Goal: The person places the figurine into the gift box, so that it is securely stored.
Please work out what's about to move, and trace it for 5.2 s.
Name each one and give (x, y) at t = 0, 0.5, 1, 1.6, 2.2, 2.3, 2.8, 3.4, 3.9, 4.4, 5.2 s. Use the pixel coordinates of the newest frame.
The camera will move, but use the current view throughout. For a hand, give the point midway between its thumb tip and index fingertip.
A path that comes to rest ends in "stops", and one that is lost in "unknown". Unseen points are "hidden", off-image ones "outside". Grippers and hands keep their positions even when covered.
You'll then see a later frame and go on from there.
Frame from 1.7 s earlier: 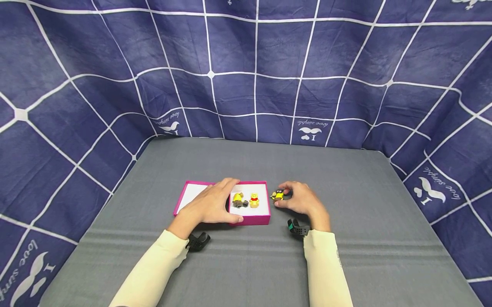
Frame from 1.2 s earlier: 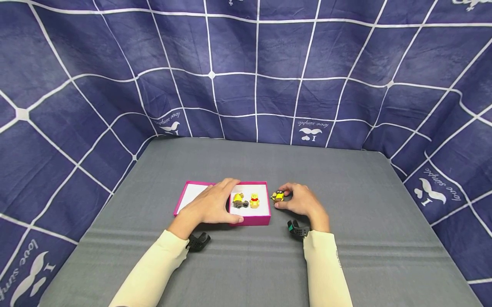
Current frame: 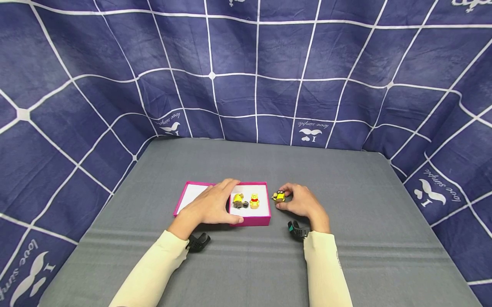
yellow and brown big-eyed cartoon figurine: (280, 196) (282, 192) (282, 189) (281, 187) (280, 185) (279, 184) (277, 183) (272, 184) (268, 186) (265, 188) (253, 197)
right hand: (276, 201) (278, 197) (278, 193) (278, 192) (276, 188) (276, 188) (275, 186) (270, 188) (265, 190) (261, 192) (251, 200)

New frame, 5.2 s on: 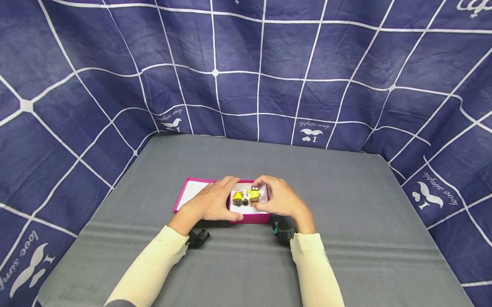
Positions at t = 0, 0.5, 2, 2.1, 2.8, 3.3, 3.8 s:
yellow and brown big-eyed cartoon figurine: (254, 195) (251, 196) (245, 201) (244, 201) stops
right hand: (251, 198) (248, 200) (243, 205) stops

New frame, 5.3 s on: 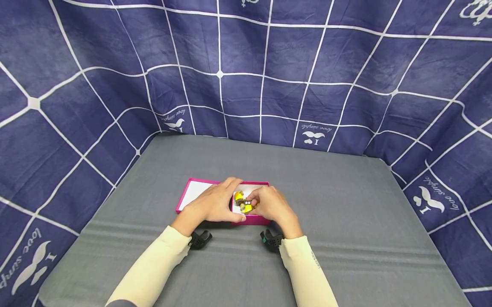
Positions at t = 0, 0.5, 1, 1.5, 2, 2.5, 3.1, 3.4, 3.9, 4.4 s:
left hand: (241, 200) (241, 200) (242, 200) (241, 200) (241, 201) (240, 200) (224, 185) (210, 183) (189, 181) (184, 188)
right hand: (245, 210) (245, 211) (245, 209) (244, 208) (244, 204) (241, 198) (228, 195) (216, 200) (195, 202) (199, 203)

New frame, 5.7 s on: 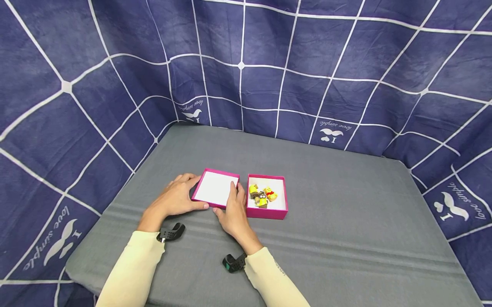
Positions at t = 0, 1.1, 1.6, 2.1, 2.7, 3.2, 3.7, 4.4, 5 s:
pink gift box lid with white interior: (216, 188) (214, 181) (214, 178) (220, 173) (238, 166) (257, 156) (269, 150) (278, 149) (282, 148)
left hand: (201, 192) (197, 184) (195, 181) (201, 176) (216, 167) (233, 158) (244, 152) (253, 153) (256, 155)
right hand: (220, 196) (221, 189) (221, 186) (228, 182) (244, 175) (262, 166) (273, 164) (282, 164) (285, 163)

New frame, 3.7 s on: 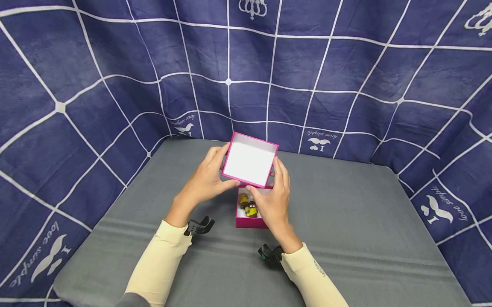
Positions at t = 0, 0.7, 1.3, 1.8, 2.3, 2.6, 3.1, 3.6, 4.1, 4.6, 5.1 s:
pink gift box lid with white interior: (251, 159) (259, 159) (263, 157) (264, 157) (263, 160) (263, 163) (263, 173) (258, 182) (259, 189) (258, 194) (256, 199)
left hand: (230, 163) (239, 164) (242, 165) (244, 166) (242, 171) (242, 175) (242, 185) (239, 195) (240, 203) (239, 210) (238, 215)
right hand: (259, 173) (267, 172) (270, 172) (272, 172) (273, 178) (275, 181) (276, 187) (271, 199) (272, 206) (270, 214) (269, 219)

